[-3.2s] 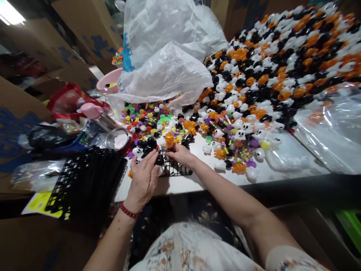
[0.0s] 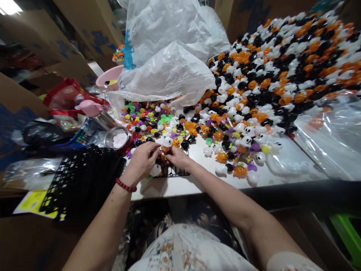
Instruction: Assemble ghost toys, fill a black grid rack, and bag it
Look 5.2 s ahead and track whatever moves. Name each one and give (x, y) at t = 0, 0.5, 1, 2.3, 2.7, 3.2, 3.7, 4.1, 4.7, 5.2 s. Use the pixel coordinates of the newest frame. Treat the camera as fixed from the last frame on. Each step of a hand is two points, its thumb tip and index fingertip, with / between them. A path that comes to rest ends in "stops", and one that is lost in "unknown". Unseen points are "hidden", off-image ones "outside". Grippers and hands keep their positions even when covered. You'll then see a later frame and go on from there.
black grid rack: (169, 166) (171, 165) (172, 165) (170, 165) (170, 166) (170, 165) (169, 167) (165, 173) stops
small toy with yellow base: hidden hidden hidden hidden hidden hidden hidden hidden (181, 130) (166, 150)
left hand: (160, 148)/(163, 147) (159, 147)/(162, 141) (157, 146)/(161, 141) (162, 150)/(165, 144) (167, 157)/(169, 153) (160, 153)/(168, 143) (164, 155)/(168, 154) (160, 158)/(163, 155) (156, 162)/(157, 160) (158, 162)/(159, 159)
right hand: (165, 156)/(163, 154) (165, 153)/(163, 152) (167, 155)/(164, 151) (168, 160)/(163, 153) (163, 160)/(161, 158) (164, 160)/(161, 159) (166, 161)/(161, 160) (169, 157)/(164, 155) (184, 138)/(182, 137) (169, 147)/(171, 147)

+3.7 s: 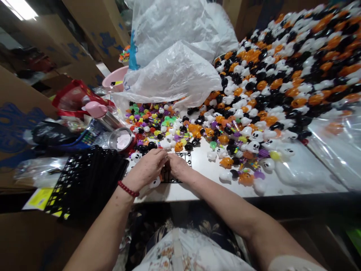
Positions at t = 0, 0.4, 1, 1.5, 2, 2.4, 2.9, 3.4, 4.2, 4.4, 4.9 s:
black grid rack: (171, 172) (167, 178) (163, 183) (165, 181) (165, 183) (163, 180) (163, 179) (163, 179) stops
small toy with yellow base: hidden hidden (184, 133) (168, 154) hidden hidden hidden hidden hidden hidden hidden
white ghost toy: hidden hidden hidden hidden hidden hidden (176, 137) (165, 138) (164, 150) stops
left hand: (166, 159)/(170, 158) (162, 163)/(165, 159) (157, 166)/(159, 164) (159, 167)/(161, 163) (158, 166)/(162, 159) (158, 164)/(160, 158) (158, 163)/(161, 163) (156, 163)/(160, 153) (157, 163)/(161, 152) (156, 163)/(160, 152) (157, 162)/(165, 149)
right hand: (168, 164)/(163, 163) (171, 160)/(166, 158) (187, 141)/(186, 140) (171, 151)/(173, 151) (153, 149)/(155, 157) (160, 156)/(157, 151) (179, 143)/(176, 142) (171, 146)/(169, 147) (163, 159)/(162, 155) (163, 160)/(161, 155) (163, 162)/(160, 160)

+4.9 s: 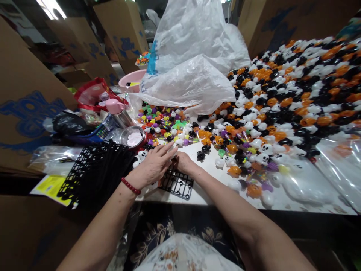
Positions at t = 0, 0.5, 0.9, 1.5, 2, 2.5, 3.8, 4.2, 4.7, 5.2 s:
black grid rack: (174, 181) (173, 183) (171, 184) (171, 179) (169, 173) (173, 169) (174, 168) (173, 169) (174, 171) (173, 181)
white ghost toy: (174, 149) (172, 150) (170, 151) (167, 152) (167, 152) (167, 152) (167, 152) (167, 152) (167, 152) hidden
white ghost toy with purple base: hidden hidden hidden hidden (186, 164) (173, 174) (168, 175) stops
small toy with black base: hidden hidden hidden hidden hidden hidden (244, 178) (220, 165) (198, 156) (173, 162)
left hand: (169, 161)/(178, 150) (171, 158)/(175, 156) (176, 156)/(179, 152) (176, 214)/(183, 199) (179, 201)/(179, 185) (174, 199)/(173, 186) (175, 196)/(174, 183) (175, 196)/(173, 184) (172, 198)/(172, 186) (166, 182)/(166, 167)
right hand: (171, 163)/(169, 161) (168, 161)/(168, 159) (170, 161)/(169, 160) (192, 143)/(190, 144) (180, 171)/(181, 169) (172, 181)/(171, 180) (244, 188)/(243, 177) (221, 170)/(219, 161) (202, 157)/(201, 152) (172, 168)/(175, 165)

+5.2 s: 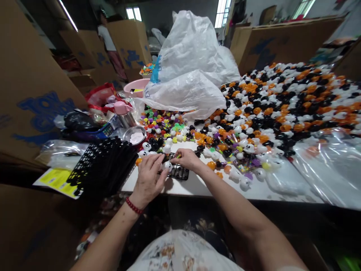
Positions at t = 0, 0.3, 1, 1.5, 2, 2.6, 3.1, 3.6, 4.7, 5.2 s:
orange pumpkin toy with black base: hidden hidden (221, 159) (193, 150) (178, 158) (174, 161) (172, 162) hidden (168, 159) (168, 159)
white ghost toy with peach base: hidden hidden hidden hidden (231, 178) (231, 178) (231, 178) (231, 178) (212, 161) (194, 169)
left hand: (166, 169)/(166, 156) (171, 168)/(173, 151) (171, 165)/(174, 155) (170, 166)/(173, 156) (169, 166)/(173, 155) (172, 167)/(178, 156) (172, 160)/(174, 158) (173, 159)/(175, 158) (164, 158)/(167, 152) (194, 189)/(198, 182)
right hand: (171, 161)/(174, 159) (169, 156)/(170, 165) (226, 163)/(224, 162) (193, 160)/(192, 165) (172, 164)/(173, 162) (175, 167)/(170, 166) (171, 168)/(169, 168) (173, 170)/(168, 170) (216, 163)/(215, 158) (195, 169)/(191, 161)

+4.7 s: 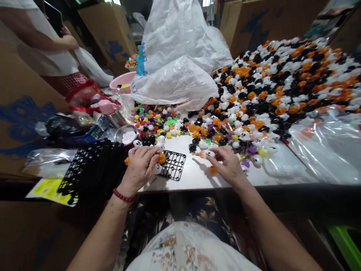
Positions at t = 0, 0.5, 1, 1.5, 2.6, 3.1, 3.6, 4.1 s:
white ghost toy with peach base: (208, 154) (190, 163) (205, 164) (199, 155) (178, 151) (189, 159) (181, 154) (165, 152)
orange pumpkin stick toy: (213, 169) (213, 169) (235, 176) (216, 155) (207, 165) stops
left hand: (157, 157)/(160, 150) (191, 184)/(196, 177) (195, 165)/(196, 165) (199, 167)/(197, 171) (162, 159)/(165, 149) (177, 165)/(185, 153) (163, 152)/(167, 145) (162, 155)/(167, 146)
right hand: (211, 155)/(210, 151) (192, 163)/(187, 156) (230, 172)/(236, 157) (218, 163)/(219, 155) (184, 160)/(183, 164) (186, 161)/(184, 160) (182, 152)/(180, 152) (166, 150)/(162, 148)

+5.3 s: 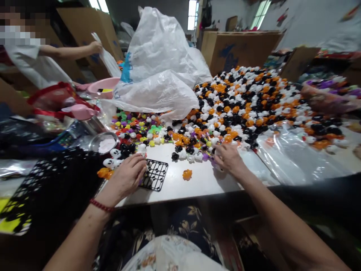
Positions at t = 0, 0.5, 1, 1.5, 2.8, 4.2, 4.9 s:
white ghost toy with black base: (217, 154) (162, 159) (160, 161) (152, 160) hidden hidden hidden
white ghost toy with purple base: hidden hidden hidden hidden hidden (156, 155) (150, 150)
left hand: (147, 169)/(150, 165) (146, 168)/(151, 160) (145, 169)/(151, 159) (146, 168)/(152, 157) (154, 165)/(156, 162) (144, 158)/(150, 151) (145, 158)/(151, 152)
right hand: (217, 155)/(213, 146) (156, 165)/(160, 152) (155, 168)/(156, 165) (153, 167)/(148, 164) (157, 168)/(152, 163) (160, 155)/(162, 156) (149, 146)/(148, 159)

